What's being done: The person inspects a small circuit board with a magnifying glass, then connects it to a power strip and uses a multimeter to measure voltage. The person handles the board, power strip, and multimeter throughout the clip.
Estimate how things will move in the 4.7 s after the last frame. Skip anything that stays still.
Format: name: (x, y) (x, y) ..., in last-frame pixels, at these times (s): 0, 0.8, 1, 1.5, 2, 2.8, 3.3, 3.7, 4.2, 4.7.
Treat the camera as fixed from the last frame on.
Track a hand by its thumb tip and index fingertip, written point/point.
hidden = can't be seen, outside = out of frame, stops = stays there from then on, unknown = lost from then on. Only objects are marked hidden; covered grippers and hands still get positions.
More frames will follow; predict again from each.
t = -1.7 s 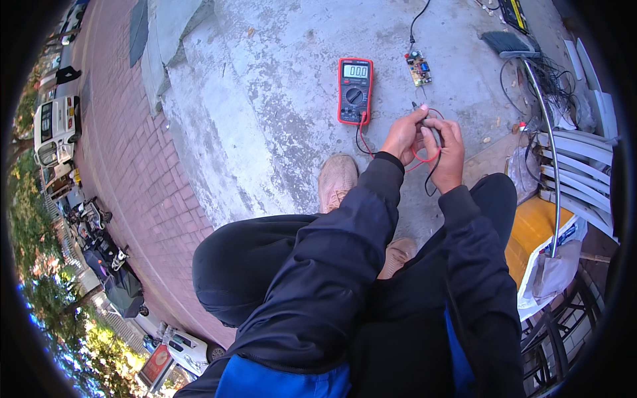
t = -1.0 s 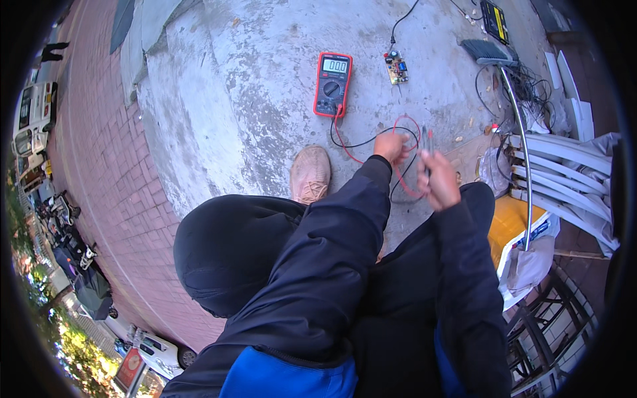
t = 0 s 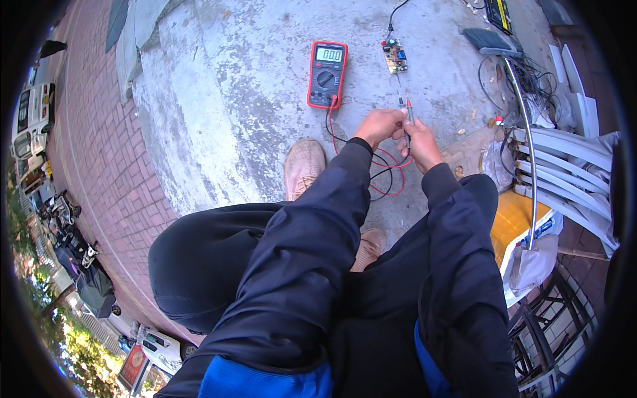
red-tipped test probe with lead: (410, 115) (415, 108) (416, 111) (410, 112) (403, 107) stops
black-tipped test probe with lead: (403, 113) (381, 98) stops
left hand: (402, 113)/(403, 120) (384, 101)/(383, 104) stops
right hand: (408, 120)/(400, 123) (415, 114)/(411, 120) (414, 117)/(408, 122) (408, 117)/(403, 123) (399, 111)/(397, 117) stops

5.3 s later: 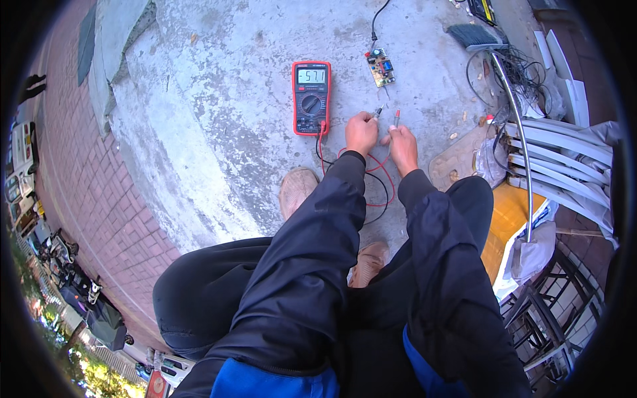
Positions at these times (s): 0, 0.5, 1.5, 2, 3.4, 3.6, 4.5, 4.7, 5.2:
red-tipped test probe with lead: (396, 121) (393, 129) (367, 109) (370, 109) stops
black-tipped test probe with lead: (376, 114) (397, 126) (409, 126) (401, 124) (390, 114) stops
left hand: (376, 118)/(374, 119) (394, 128)/(400, 131) (368, 112)/(365, 116) stops
right hand: (392, 126)/(389, 135) (399, 140)/(391, 139) (409, 135)/(405, 134) (401, 130)/(398, 132) (389, 120)/(389, 123) stops

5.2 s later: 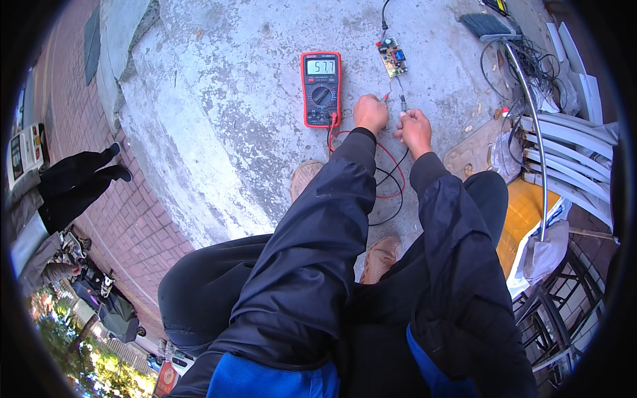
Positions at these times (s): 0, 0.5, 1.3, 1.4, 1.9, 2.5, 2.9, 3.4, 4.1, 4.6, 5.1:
red digital multimeter: (320, 90) (320, 90) (320, 90) (320, 90) (320, 90) (320, 90) (320, 90) (320, 90) (320, 90) (320, 90) (330, 99)
red-tipped test probe with lead: (385, 99) (384, 99) (385, 99) (385, 99) (385, 100) (385, 99) (385, 99) (384, 99) (412, 126) (420, 141) (434, 132)
black-tipped test probe with lead: (404, 104) (404, 104) (405, 105) (405, 105) (404, 106) (404, 105) (404, 106) (404, 106) (422, 128) (430, 137) (441, 129)
left hand: (380, 106)/(379, 106) (380, 106)/(380, 106) (381, 106)/(380, 106) (381, 106)/(380, 106) (380, 106)/(380, 106) (380, 103)/(378, 107) (379, 103)/(378, 107) (381, 106)/(379, 106) (425, 132)/(424, 133) (354, 86)/(312, 80) (347, 111)/(320, 112)
right hand: (401, 113)/(403, 117) (401, 114)/(403, 117) (402, 113)/(403, 117) (402, 113)/(403, 117) (402, 113)/(403, 116) (402, 113)/(403, 117) (402, 114)/(403, 117) (402, 113)/(403, 115) (420, 136)/(412, 135) (414, 145)/(417, 148) (425, 138)/(422, 140)

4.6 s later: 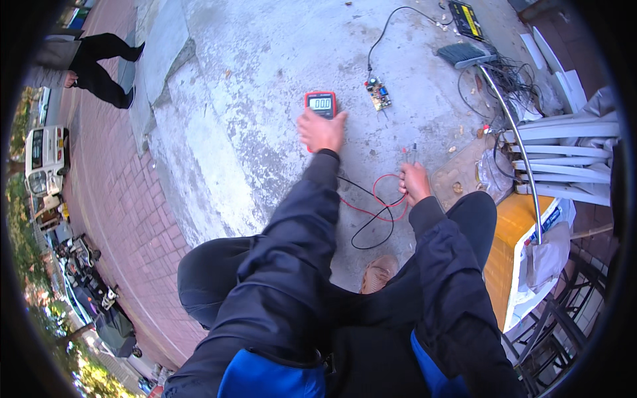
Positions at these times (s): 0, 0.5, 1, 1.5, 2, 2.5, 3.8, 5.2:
red digital multimeter: (320, 112) (325, 127) (71, 321) hidden hidden hidden hidden hidden
red-tipped test probe with lead: (406, 162) (408, 146) (165, 392) hidden hidden hidden hidden hidden
black-tipped test probe with lead: (414, 158) (414, 143) (176, 393) hidden hidden hidden hidden hidden
black power cord with plug: (387, 22) (387, 22) (387, 22) (387, 22) (387, 22) (387, 22) (387, 22) (424, 14)
left hand: (347, 119)/(314, 115) (341, 139)/(321, 142) (88, 301)/(131, 301) unknown
right hand: (401, 166)/(404, 169) (401, 152)/(399, 154) outside unknown

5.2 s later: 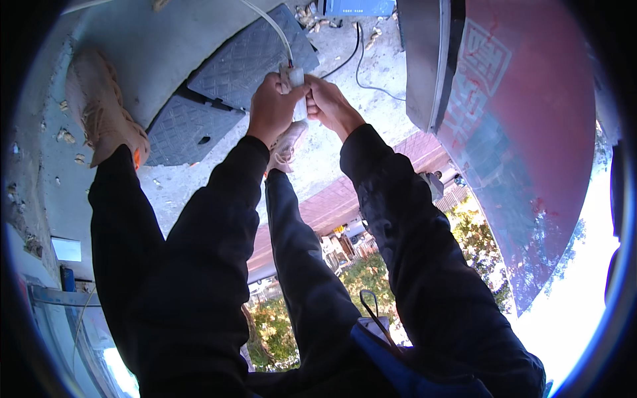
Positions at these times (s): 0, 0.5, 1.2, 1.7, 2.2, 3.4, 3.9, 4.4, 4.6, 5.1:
black power cord with plug: (359, 55) (373, 97) stops
white power strip: (296, 90) (249, 86) hidden hidden hidden hidden hidden hidden hidden hidden
left hand: (306, 88)/(289, 84) (265, 95)/(248, 97) unknown
right hand: (304, 79)/(302, 89) (302, 70)/(287, 94) (375, 221)/(362, 218) (330, 284)/(313, 277) (373, 269)/(363, 267) (457, 278)/(453, 279) (460, 246)/(458, 244) (458, 194)/(455, 193) (459, 182)/(456, 180) (466, 178)/(464, 178)

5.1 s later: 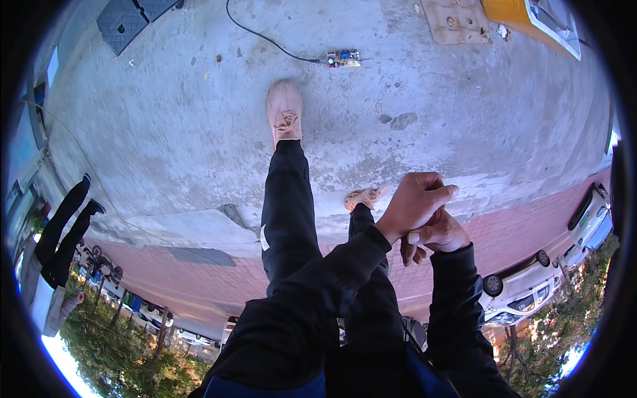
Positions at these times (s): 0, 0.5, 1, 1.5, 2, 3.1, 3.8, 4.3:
left hand: (452, 191)/(440, 202) (448, 185)/(431, 195) (442, 171)/(426, 182) (397, 113)/(384, 125) (389, 88)/(377, 100) (400, 95)/(389, 106) (387, 89)/(374, 99) (388, 94)/(377, 104)
right hand: (412, 239)/(410, 242) (402, 241)/(403, 241) (400, 240)/(396, 230) (385, 118)/(378, 117) (352, 85)/(358, 68) (343, 83)/(355, 67) (311, 83)/(320, 69) (317, 83)/(324, 73)

